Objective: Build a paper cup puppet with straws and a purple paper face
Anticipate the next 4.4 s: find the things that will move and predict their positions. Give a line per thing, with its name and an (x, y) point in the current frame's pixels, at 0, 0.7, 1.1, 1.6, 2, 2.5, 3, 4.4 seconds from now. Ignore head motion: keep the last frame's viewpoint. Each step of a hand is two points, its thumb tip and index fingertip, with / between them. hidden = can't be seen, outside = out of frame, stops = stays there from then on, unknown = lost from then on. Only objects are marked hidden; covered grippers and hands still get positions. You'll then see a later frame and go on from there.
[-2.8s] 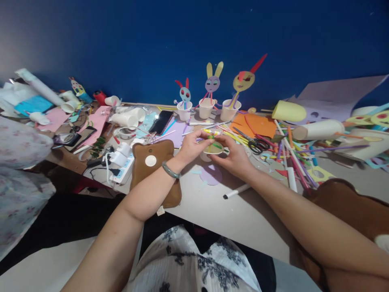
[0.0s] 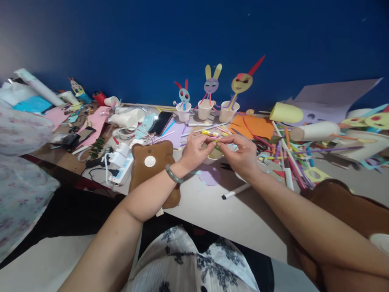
white paper cup with green and yellow straws: (213, 155) (211, 155) (211, 156) (212, 156) (212, 156) (208, 151) (207, 150) (217, 162)
left hand: (217, 142)/(216, 144) (218, 146)/(214, 145) (219, 145)/(214, 147) (217, 146)/(217, 144) (217, 144)/(217, 146) (212, 138)/(212, 140) (209, 135)/(207, 136) (223, 148)/(226, 149)

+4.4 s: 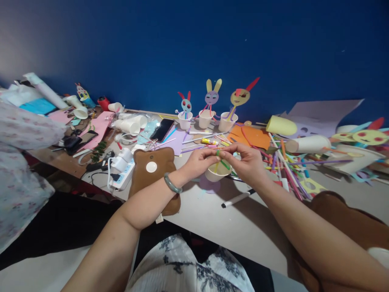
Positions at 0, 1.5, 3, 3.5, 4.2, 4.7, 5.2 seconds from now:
white paper cup with green and yellow straws: (218, 170) hidden hidden hidden (195, 145) (188, 137) (189, 136)
black hot glue gun: (97, 165) (97, 165) hidden (53, 153) (226, 159) (207, 161) (206, 161)
right hand: (219, 151)/(221, 154) (179, 180)/(175, 182) unknown

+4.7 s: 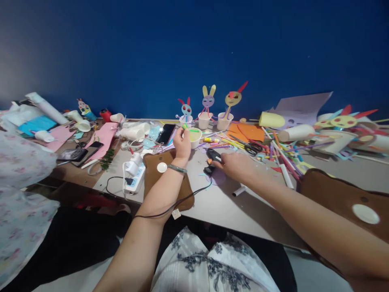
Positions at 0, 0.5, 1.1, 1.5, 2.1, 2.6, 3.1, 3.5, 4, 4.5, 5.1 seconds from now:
white paper cup with green and yellow straws: (193, 137) (194, 136) (199, 142) (204, 149) (216, 156) (222, 165) (216, 158) stops
black hot glue gun: (213, 157) (211, 158) (239, 126) (247, 131) (240, 143) (261, 141) (268, 129) (252, 137) (245, 142) (242, 143) (257, 132)
left hand: (187, 128)/(188, 130) (188, 128)/(190, 128) (194, 132)/(194, 134) (203, 136)/(204, 138) (219, 140)/(217, 144) (231, 149)/(229, 153) (222, 143)/(222, 146) stops
right hand: (212, 160)/(222, 162) (208, 162)/(218, 159) (228, 138)/(234, 142) (238, 144)/(242, 148) (236, 151)/(242, 157) (235, 148)/(242, 148) (247, 143)/(254, 141) (240, 151)/(249, 152) (236, 157)/(243, 157) (234, 157)/(236, 156) (243, 144)/(250, 149)

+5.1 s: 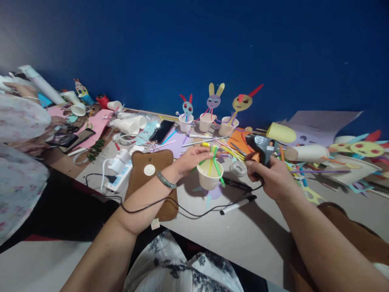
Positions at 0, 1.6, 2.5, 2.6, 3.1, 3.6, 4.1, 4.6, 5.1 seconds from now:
black hot glue gun: (260, 148) (244, 157) (241, 161) (241, 161) (240, 161) (247, 158) (241, 159) stops
left hand: (219, 154)/(219, 156) (213, 153)/(212, 156) (216, 155)/(211, 161) (215, 155)/(211, 161) (215, 155)/(211, 161) (214, 155)/(209, 161) stops
right hand: (241, 159)/(249, 166) (234, 167)/(239, 173) (231, 169)/(233, 170) (231, 169)/(234, 170) (231, 168)/(236, 173) (235, 167)/(235, 166) (230, 168)/(235, 176) (229, 168)/(237, 178) (229, 166)/(239, 178)

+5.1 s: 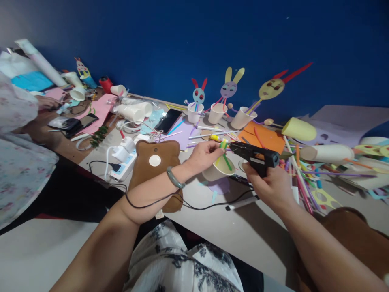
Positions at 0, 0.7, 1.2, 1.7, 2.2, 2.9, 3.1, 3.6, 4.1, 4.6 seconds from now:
right hand: (242, 162)/(251, 175) (242, 165)/(247, 169) (243, 165)/(246, 168) (243, 166)/(244, 165) (243, 166)/(245, 167) (244, 165)/(245, 164) (244, 165)/(245, 164) (243, 165)/(247, 167) stops

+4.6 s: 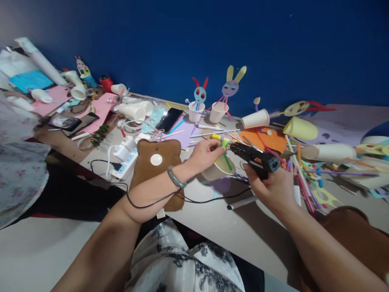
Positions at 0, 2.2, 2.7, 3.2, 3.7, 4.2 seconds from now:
white paper cup with green and yellow straws: (221, 166) hidden hidden (208, 144) (224, 175) (233, 192)
black hot glue gun: (256, 158) (143, 129) (164, 131) stops
purple paper face: (221, 186) (221, 186) (221, 186) (218, 181) (254, 150) (270, 144)
right hand: (245, 165)/(249, 167) (135, 146)/(137, 149) (215, 153)/(217, 152) (222, 178)/(224, 179) (256, 149)/(259, 138) (271, 143)/(275, 145)

